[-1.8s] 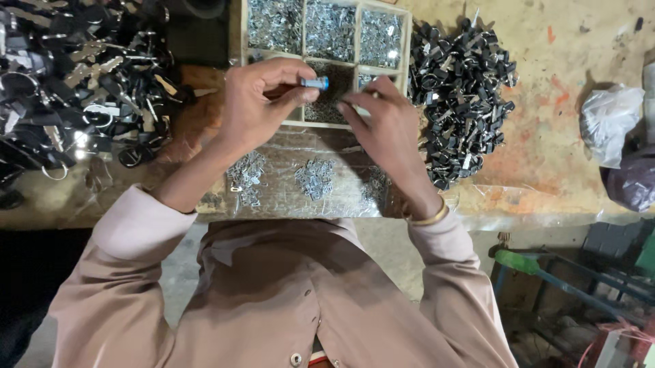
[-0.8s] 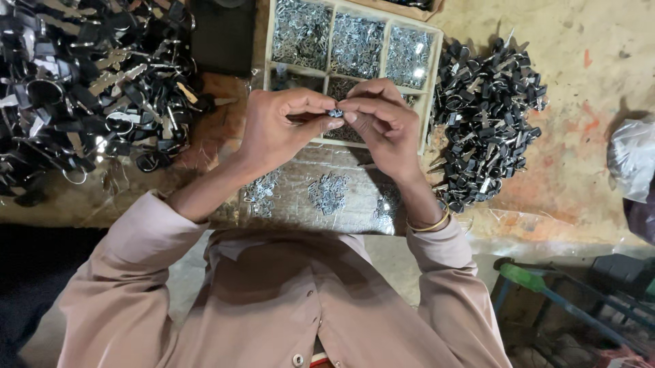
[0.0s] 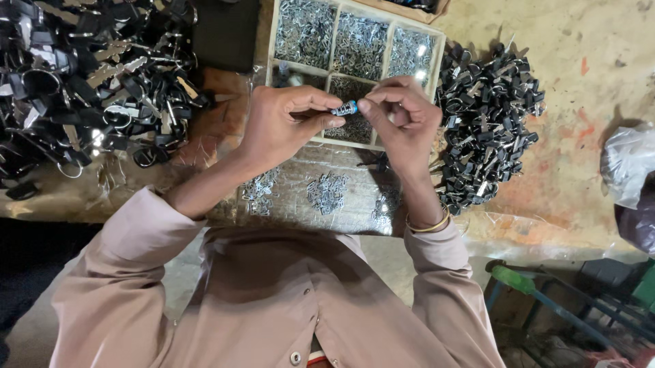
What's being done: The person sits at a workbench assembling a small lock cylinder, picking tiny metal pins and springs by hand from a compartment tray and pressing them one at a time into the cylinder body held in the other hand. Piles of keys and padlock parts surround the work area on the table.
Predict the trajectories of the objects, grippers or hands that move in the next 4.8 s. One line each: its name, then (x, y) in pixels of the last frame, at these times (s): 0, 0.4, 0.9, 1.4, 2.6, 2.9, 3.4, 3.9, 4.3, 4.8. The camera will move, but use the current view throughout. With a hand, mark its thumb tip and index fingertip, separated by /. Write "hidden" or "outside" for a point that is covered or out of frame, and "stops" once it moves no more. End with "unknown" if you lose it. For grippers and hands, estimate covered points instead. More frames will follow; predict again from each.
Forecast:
right hand: (363, 105)/(368, 95) (351, 115)/(349, 107) (357, 114)/(357, 103) (349, 120)/(344, 108) (347, 108)/(346, 99) (357, 106)/(351, 90) (360, 101)/(368, 98) (350, 109)/(352, 102) (353, 110)/(352, 101) (366, 113)/(357, 89)

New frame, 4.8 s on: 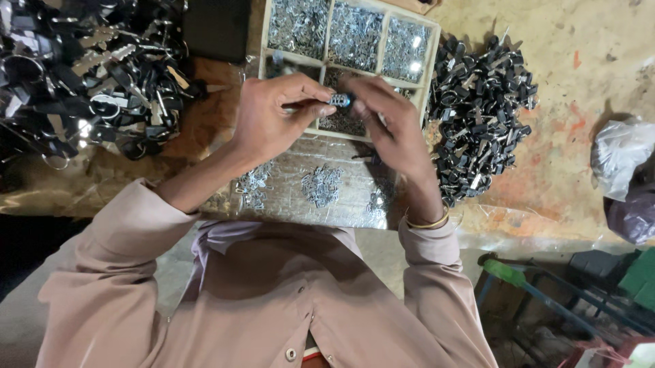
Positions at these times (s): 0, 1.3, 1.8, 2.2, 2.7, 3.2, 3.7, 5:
lock cylinder with blue end: (340, 100) (274, 223) (304, 223) (307, 224) (316, 234) (304, 224) stops
left hand: (326, 107)/(326, 97) (269, 232)/(265, 218) (297, 234)/(296, 220) (298, 237)/(300, 225) (305, 243)/(307, 230) (295, 233)/(294, 222) stops
right hand: (360, 105)/(351, 81) (309, 239)/(308, 232) (319, 230)/(325, 222) (313, 234)/(316, 227) (326, 240)/(325, 232) (330, 234)/(344, 217) (332, 235)/(334, 229) (331, 237)/(333, 232)

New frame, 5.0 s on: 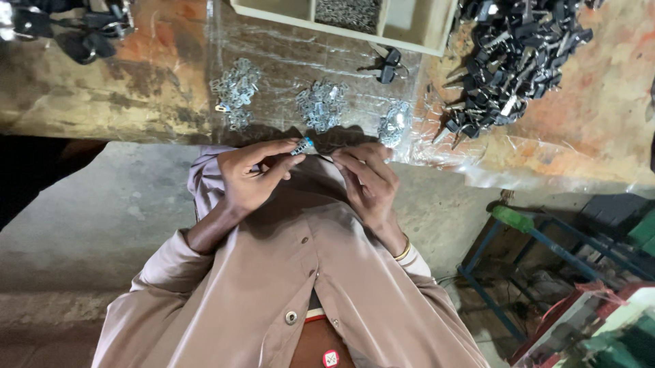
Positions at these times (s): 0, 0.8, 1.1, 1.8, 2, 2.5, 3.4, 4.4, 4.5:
lock cylinder with blue end: (302, 146) (307, 144) (307, 146) (249, 138) (268, 140) (288, 142) (277, 147) (311, 153) (308, 152)
left hand: (294, 158)/(290, 145) (294, 157)/(294, 143) (297, 158)/(296, 144) (248, 154)/(238, 143) (265, 154)/(256, 140) (283, 156)/(276, 140) (273, 161)/(265, 145) (299, 165)/(298, 154) (300, 164)/(296, 151)
right hand: (336, 163)/(338, 156) (311, 156)/(323, 139) (314, 157)/(327, 139) (282, 156)/(272, 131) (295, 153)/(296, 146) (292, 153)/(297, 146) (312, 154)/(315, 147) (328, 164)/(327, 149) (336, 160)/(342, 138)

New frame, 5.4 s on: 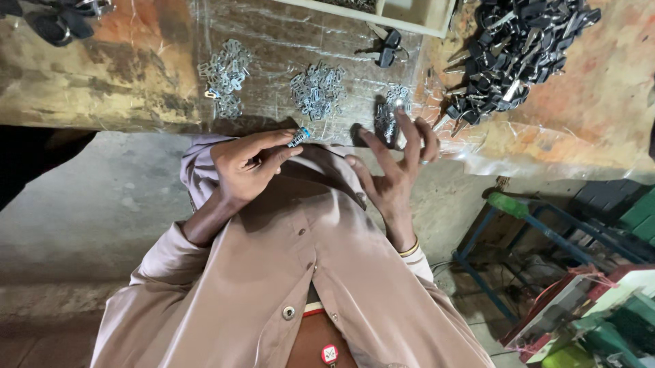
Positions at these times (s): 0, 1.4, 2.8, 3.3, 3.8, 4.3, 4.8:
lock cylinder with blue end: (299, 137) (305, 130) (298, 137) (314, 148) hidden hidden hidden
black-headed keys on a ring: (388, 48) (388, 48) (340, 128) (339, 143) hidden hidden hidden
left hand: (291, 149)/(286, 136) (298, 144)/(292, 128) (289, 135)/(296, 122) (304, 154)/(294, 134) (267, 112)/(258, 95) outside outside
right hand: (350, 156)/(371, 136) (314, 146)/(314, 135) (347, 133)/(352, 115) (353, 142)/(341, 131) unknown

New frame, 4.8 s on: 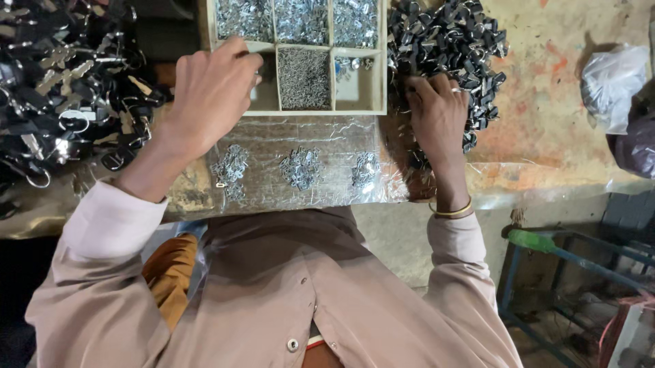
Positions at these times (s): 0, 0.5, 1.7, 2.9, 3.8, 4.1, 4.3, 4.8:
lock cylinder with blue end: (267, 75) (286, 75) (292, 70) (293, 75) (290, 79) (295, 72) stops
black-headed keys on a ring: hidden (420, 122) hidden hidden hidden (334, 116) stops
left hand: (253, 79)/(252, 70) (301, 83)/(287, 68) (292, 85)/(289, 65) stops
right hand: (411, 94)/(412, 82) (422, 109)/(430, 109) (318, 79)/(320, 70) (311, 73)/(304, 63) (306, 80)/(300, 71) (320, 78)/(320, 66) (320, 81)/(323, 72) (310, 77)/(310, 68)

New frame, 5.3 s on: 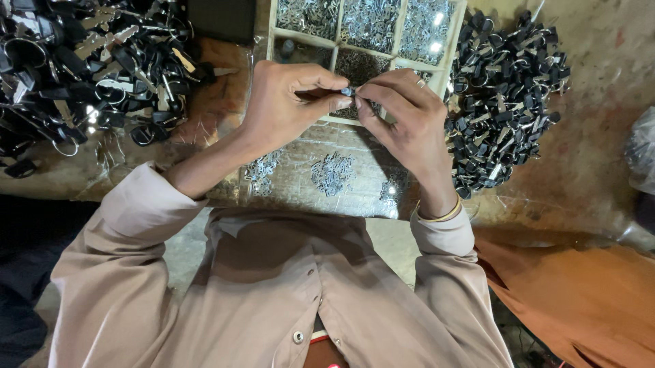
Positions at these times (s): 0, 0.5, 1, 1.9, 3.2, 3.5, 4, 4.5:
lock cylinder with blue end: (348, 92) (353, 89) (353, 89) (354, 86) (351, 88) (354, 88) (352, 85) (332, 122)
left hand: (345, 100)/(345, 80) (342, 95)/(345, 78) (343, 94)/(345, 75) (343, 94)/(340, 82) (345, 95)/(341, 84) (345, 95)/(341, 86) (343, 92)/(339, 82) (317, 127)/(312, 116)
right hand: (359, 104)/(364, 92) (367, 90)/(370, 82) (369, 85)/(368, 77) (371, 81)/(369, 69) (362, 88)/(362, 78) (367, 90)/(366, 79) (406, 98)/(407, 84) (368, 177)/(376, 165)

